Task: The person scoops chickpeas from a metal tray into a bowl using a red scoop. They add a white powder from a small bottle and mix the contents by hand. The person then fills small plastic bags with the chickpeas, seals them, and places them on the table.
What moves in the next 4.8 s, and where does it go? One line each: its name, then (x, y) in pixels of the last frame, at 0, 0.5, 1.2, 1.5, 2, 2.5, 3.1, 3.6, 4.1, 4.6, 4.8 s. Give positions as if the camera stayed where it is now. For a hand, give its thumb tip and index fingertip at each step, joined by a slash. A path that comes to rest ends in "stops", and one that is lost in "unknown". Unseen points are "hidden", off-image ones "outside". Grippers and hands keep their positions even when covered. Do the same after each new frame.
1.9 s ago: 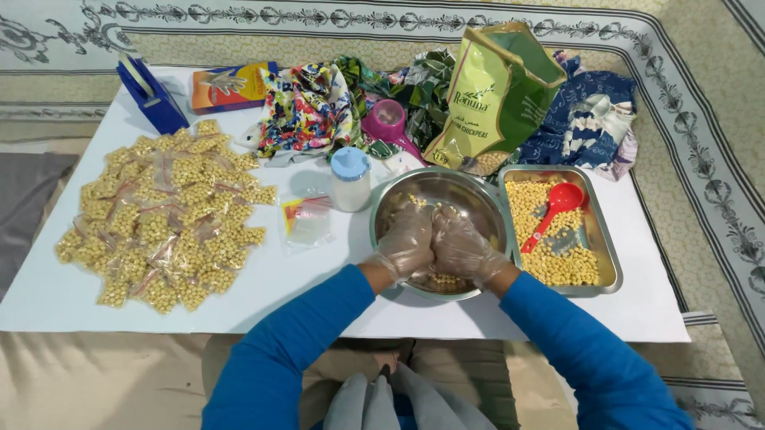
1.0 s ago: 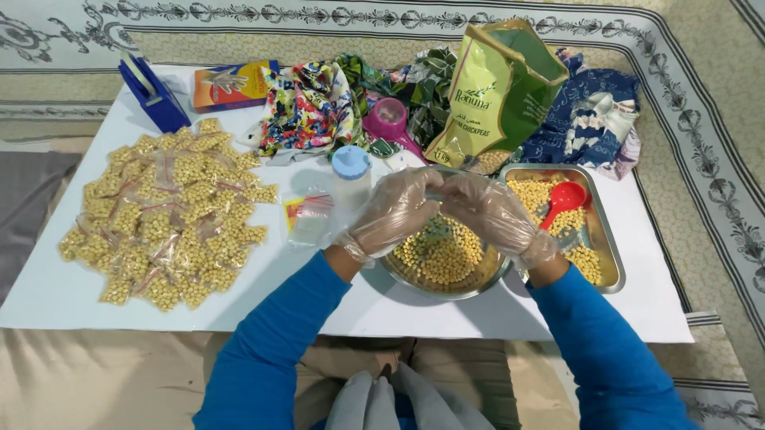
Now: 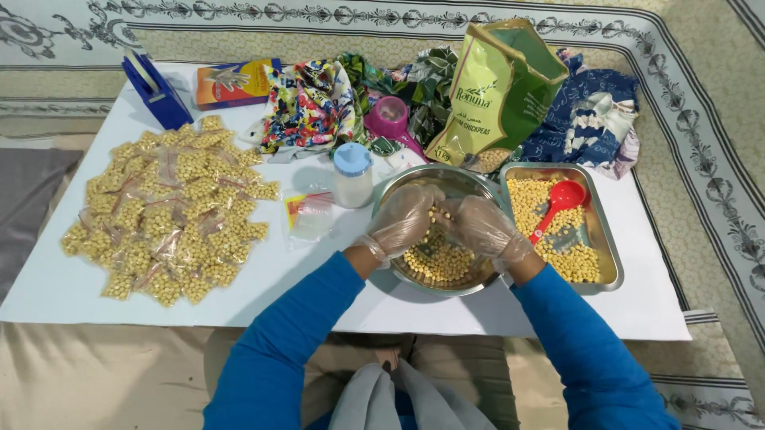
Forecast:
small clear zip bag: hidden hidden hidden hidden hidden hidden hidden hidden (275, 213) (250, 203) (264, 206)
stack of empty clear zip bags: (310, 215) (310, 215) (310, 215) (310, 215) (310, 215) (310, 215) (311, 208) (309, 206) (304, 221) (292, 209) (308, 213)
left hand: (431, 207)/(436, 205) (420, 279)/(410, 232) (421, 207)/(435, 202) (430, 209)/(436, 210) (425, 231)/(427, 220) (355, 229)/(360, 223) (292, 215)/(290, 209) (284, 214)/(292, 210) (272, 196)/(272, 212) (252, 204)/(254, 202) (258, 207)/(257, 199)
right hand: (435, 221)/(443, 213) (433, 290)/(440, 233) (438, 219)/(435, 216) (441, 230)/(426, 213) (444, 241)/(437, 228) (439, 238)/(436, 232) (300, 231)/(291, 217) (299, 212)/(307, 208) (296, 203)/(294, 202) (274, 226)/(271, 221) (283, 236)/(288, 219)

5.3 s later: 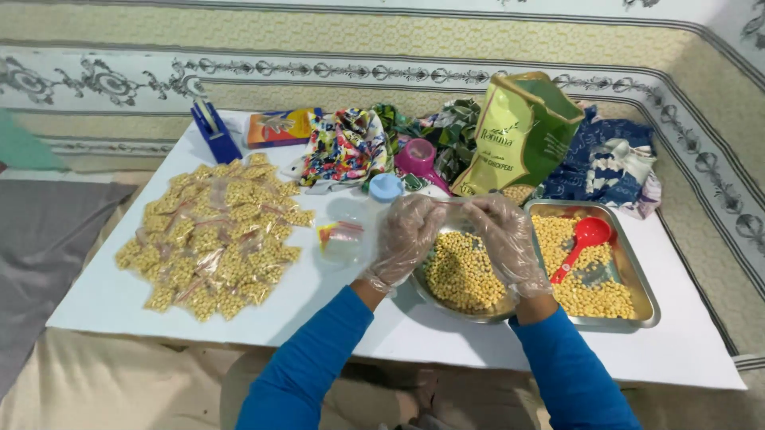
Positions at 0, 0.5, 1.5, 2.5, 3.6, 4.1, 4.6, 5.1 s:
small clear zip bag: (451, 215) (464, 199) (462, 204) (461, 218) (458, 215) stops
left hand: (439, 207)/(439, 211) (459, 209)/(452, 182) (459, 204)/(458, 210) (463, 213)/(458, 221) (452, 213)/(454, 216) (456, 216)/(456, 218) (461, 207)/(459, 213) (456, 207)/(451, 215)
right hand: (458, 200)/(460, 201) (474, 196)/(475, 193) (460, 210)/(470, 201) (458, 223)/(458, 221) (453, 218)/(456, 212) stops

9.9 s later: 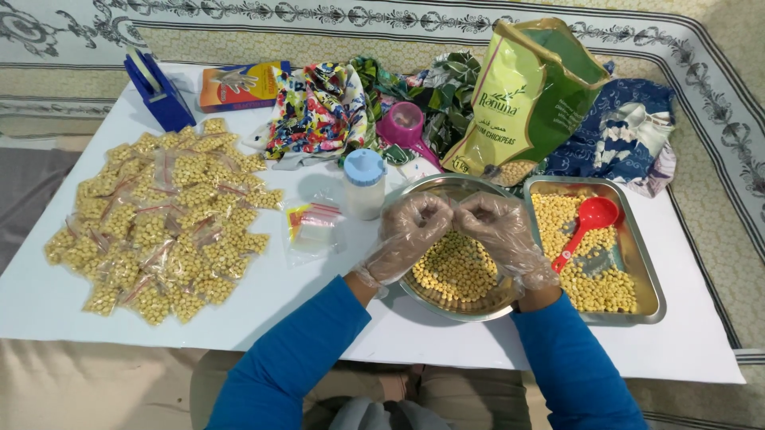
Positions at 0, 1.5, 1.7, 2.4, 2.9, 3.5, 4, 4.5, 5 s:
small clear zip bag: (455, 207) (453, 206) (452, 207) (453, 212) (466, 213) (459, 224) (460, 221) (441, 218) (450, 218)
left hand: (449, 210)/(449, 212) (434, 215)/(440, 219) (447, 216)/(434, 228) (449, 216)/(432, 237) (467, 217)/(459, 184) (477, 244)/(467, 201) (465, 253)/(458, 216) (466, 216)/(453, 186) (479, 207)/(471, 178)
right hand: (451, 210)/(452, 211) (487, 216)/(461, 218) (471, 217)/(458, 211) (449, 215)/(452, 203) (470, 213)/(467, 198) (461, 234)/(463, 195) (450, 237)/(460, 197) (450, 214)/(460, 190) (437, 268)/(441, 255)

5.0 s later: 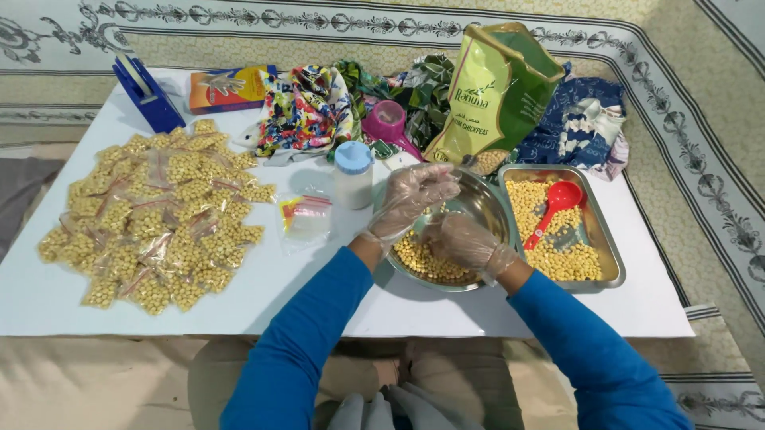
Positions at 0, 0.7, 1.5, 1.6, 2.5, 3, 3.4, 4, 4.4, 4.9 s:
left hand: (457, 185)/(449, 161) (470, 204)/(461, 176) (462, 196)/(456, 175) (458, 193)/(450, 173) (465, 199)/(454, 168) (448, 189)/(442, 168) (454, 198)/(448, 171) (460, 190)/(453, 175) (455, 195)/(448, 172) (463, 201)/(449, 174)
right hand: (423, 247)/(426, 236) (453, 185)/(451, 175) (457, 184)/(458, 174) (449, 211)/(457, 198) (449, 186)/(450, 174) (447, 232)/(447, 206) (436, 248)/(438, 236) (451, 189)/(445, 180) (439, 190)/(439, 180) (452, 180)/(449, 174)

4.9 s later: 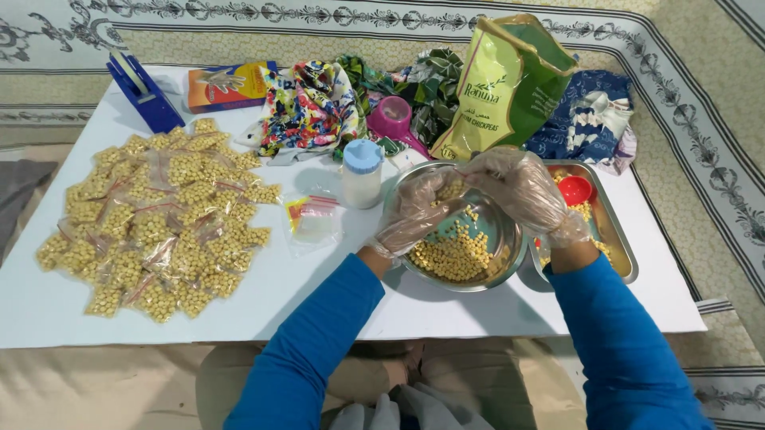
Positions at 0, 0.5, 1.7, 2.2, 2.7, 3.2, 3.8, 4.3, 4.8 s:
small clear zip bag: (449, 189) (449, 189) (444, 197) (443, 200) (446, 199) (446, 199) (458, 208) (447, 227) (320, 257)
left hand: (472, 200)/(457, 172) (472, 205)/(461, 170) (469, 199)/(462, 181) (469, 202)/(462, 188) (476, 209)/(468, 182) (477, 208)/(469, 178) (477, 210)/(472, 194) (446, 208)/(447, 211) (305, 245)/(307, 243)
right hand: (462, 179)/(459, 172) (456, 180)/(452, 171) (435, 257)/(460, 232) (481, 200)/(477, 199) (459, 187)/(457, 175) (450, 194)/(451, 188) (472, 203)/(466, 197) (455, 211)/(450, 195) (316, 235)/(321, 235)

